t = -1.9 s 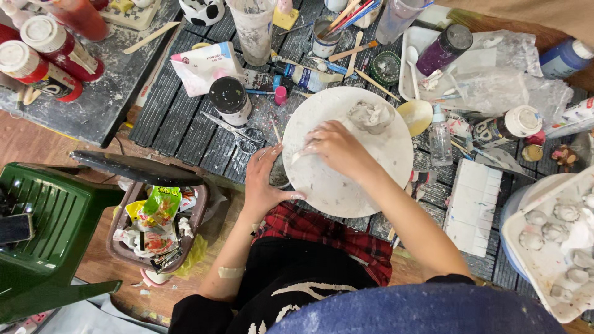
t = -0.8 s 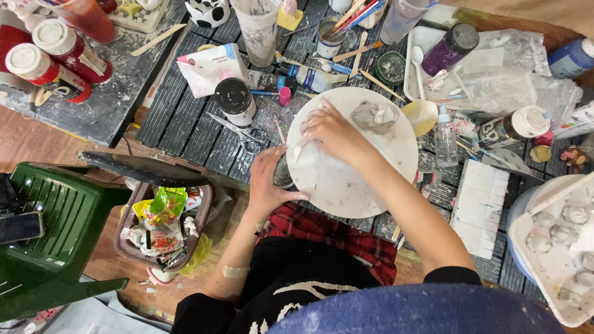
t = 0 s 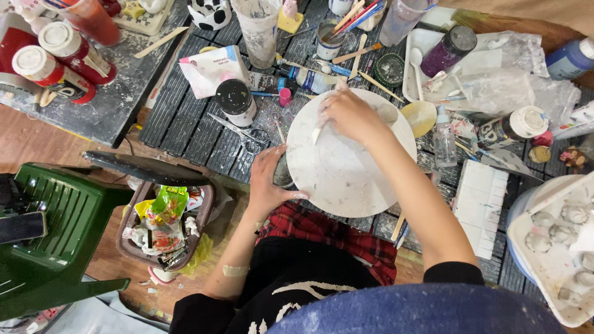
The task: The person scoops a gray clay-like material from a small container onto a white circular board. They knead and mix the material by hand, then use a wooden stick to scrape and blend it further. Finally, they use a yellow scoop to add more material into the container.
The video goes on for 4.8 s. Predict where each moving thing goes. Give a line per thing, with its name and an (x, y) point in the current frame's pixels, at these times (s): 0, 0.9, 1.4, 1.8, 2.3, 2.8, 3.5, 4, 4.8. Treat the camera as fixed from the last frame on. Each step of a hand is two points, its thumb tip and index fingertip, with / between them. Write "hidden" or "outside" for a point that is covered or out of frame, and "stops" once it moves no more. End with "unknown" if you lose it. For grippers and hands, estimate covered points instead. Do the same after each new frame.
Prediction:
white clay scraping stick: (323, 121) (332, 173) (305, 158) (372, 147) (367, 157) (326, 167) (336, 191) (374, 193) (294, 168)
right hand: (334, 124)/(323, 129) (351, 175)/(334, 174) (319, 159)/(305, 163) (387, 164)/(384, 155) (373, 172)/(371, 164) (335, 182)/(334, 170) (344, 198)/(348, 185) (380, 193)/(372, 190) (309, 168)/(297, 170)

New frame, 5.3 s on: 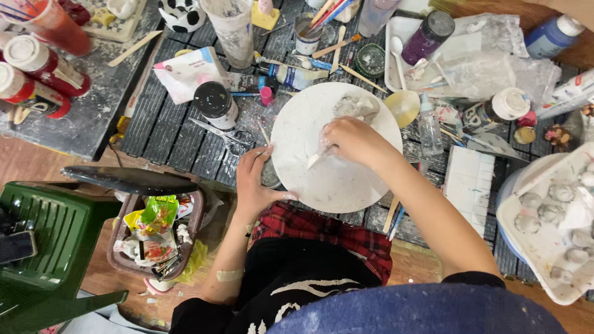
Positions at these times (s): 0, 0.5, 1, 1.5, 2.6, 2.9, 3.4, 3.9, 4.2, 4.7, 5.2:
white clay scraping stick: (319, 154) (288, 154) (320, 141) (273, 155) (309, 110) (292, 132) (326, 119) (340, 150) (372, 161) (301, 149) (333, 142)
left hand: (298, 196)/(270, 149) (297, 196)/(270, 150) (296, 196)/(268, 149) (297, 196)/(263, 147) (295, 197)/(261, 147) (297, 198)/(264, 149) (298, 200)/(266, 150) (296, 201)/(266, 150) (288, 209)/(268, 149) (290, 201)/(268, 146) (290, 199)/(267, 145)
right hand: (334, 153)/(327, 147) (297, 154)/(294, 155) (336, 125)/(328, 131) (276, 156)/(279, 158) (316, 112)/(317, 111) (304, 136)/(293, 128) (325, 127)/(315, 117) (343, 152)/(339, 148) (358, 178)/(358, 171) (293, 171)/(292, 165) (321, 164)/(322, 158)

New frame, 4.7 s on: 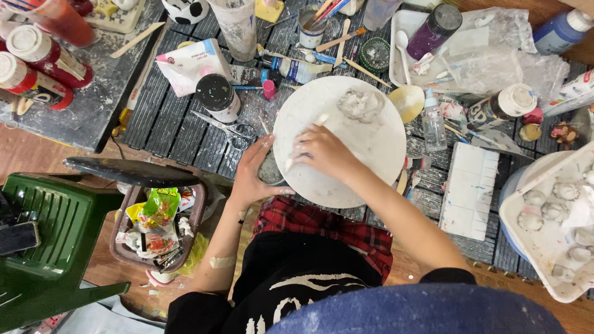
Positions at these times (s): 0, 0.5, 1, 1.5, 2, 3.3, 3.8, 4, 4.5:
white clay scraping stick: (304, 142) (334, 135) (300, 130) (303, 156) (387, 154) (382, 158) (383, 169) (380, 173) (390, 161)
small round container of gray clay bits: (270, 168) (268, 168) (267, 169) (268, 168) (265, 169) (318, 168) (325, 166) (329, 163) (346, 168)
left hand: (293, 194)/(271, 138) (293, 191)/(270, 137) (291, 192)/(270, 138) (293, 191)/(270, 139) (286, 188)/(256, 143) (328, 193)/(302, 143) (331, 192)/(315, 143) (340, 187)/(317, 140) (338, 195)/(321, 152)
right hand: (296, 164)/(294, 158) (324, 158)/(326, 152) (288, 158)/(288, 152) (295, 173)/(296, 168) (369, 157)/(368, 148) (368, 168)/(368, 159) (366, 173)/(373, 161) (368, 174)/(372, 168) (354, 171)/(355, 163)

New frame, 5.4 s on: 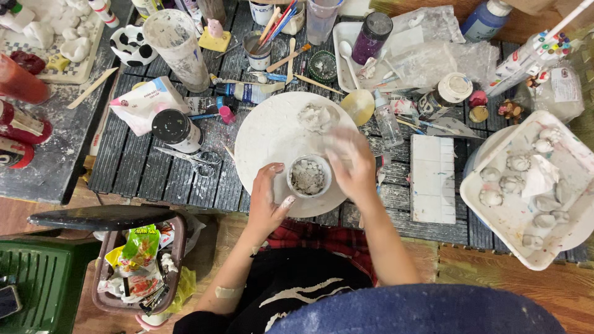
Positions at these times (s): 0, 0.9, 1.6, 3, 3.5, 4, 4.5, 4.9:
lump of gray clay: (317, 118) (317, 118) (329, 171) (313, 181) (316, 178) (314, 181) (314, 175) (318, 171)
left hand: (297, 195)/(280, 166) (285, 186)/(274, 160) (228, 160)/(244, 132) (310, 200)/(303, 176) (308, 192)/(302, 177) (306, 211)/(299, 176) (304, 198)/(301, 171) (305, 194)/(301, 168)
right hand: (329, 151)/(329, 139) (331, 107)/(335, 84) (313, 168)/(321, 166) (313, 192)/(313, 169) (312, 184)/(313, 173) (317, 201)/(326, 160) (319, 187)/(328, 159) (317, 183)/(327, 155)

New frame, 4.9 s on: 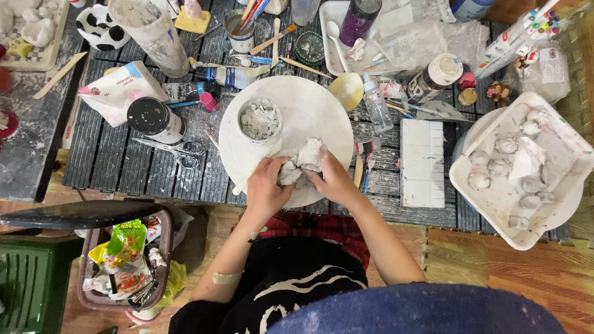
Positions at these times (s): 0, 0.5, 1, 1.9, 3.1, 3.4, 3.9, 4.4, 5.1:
left hand: (292, 183)/(287, 157) (305, 194)/(303, 163) (306, 189)/(302, 153) (301, 192)/(301, 158) (300, 187)/(300, 156) (300, 188)/(300, 157) (301, 189)/(301, 158) (301, 189)/(284, 145) (302, 192)/(283, 148)
right hand: (303, 172)/(313, 142) (311, 186)/(314, 169) (319, 176)/(314, 165) (310, 185)/(310, 171) (320, 178)/(311, 167) (316, 175)/(311, 163) (311, 174)/(313, 167) (321, 173)/(327, 151) (300, 172)/(324, 127)

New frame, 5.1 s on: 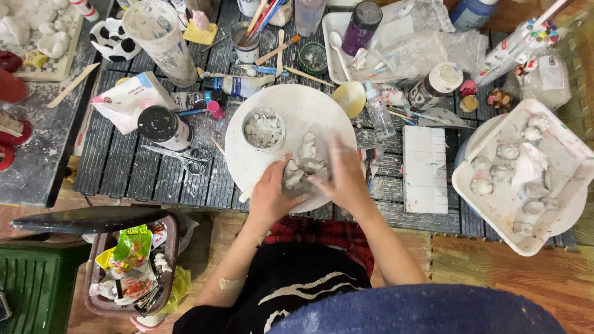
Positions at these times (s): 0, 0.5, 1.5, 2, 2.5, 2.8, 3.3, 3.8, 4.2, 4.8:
lump of gray clay: (305, 166) (301, 169) (298, 165) (293, 166) (340, 174) (330, 179) (327, 157) (326, 163) (320, 171) (322, 149)
left hand: (308, 196)/(288, 152) (301, 222)/(274, 155) (273, 200)/(265, 161) (266, 189)/(255, 156) (276, 184)/(262, 155) (280, 181)/(266, 154) (288, 184)/(274, 156) (286, 185)/(273, 159) (286, 187)/(272, 160) (279, 182)/(264, 157)
right hand: (305, 175)/(330, 130) (287, 185)/(301, 139) (288, 180)/(294, 147) (281, 170)/(283, 163) (353, 165)/(343, 150) (311, 185)/(327, 164) (319, 147)/(327, 157) (311, 173)/(336, 133) (298, 188)/(324, 156) (307, 144)/(312, 147)

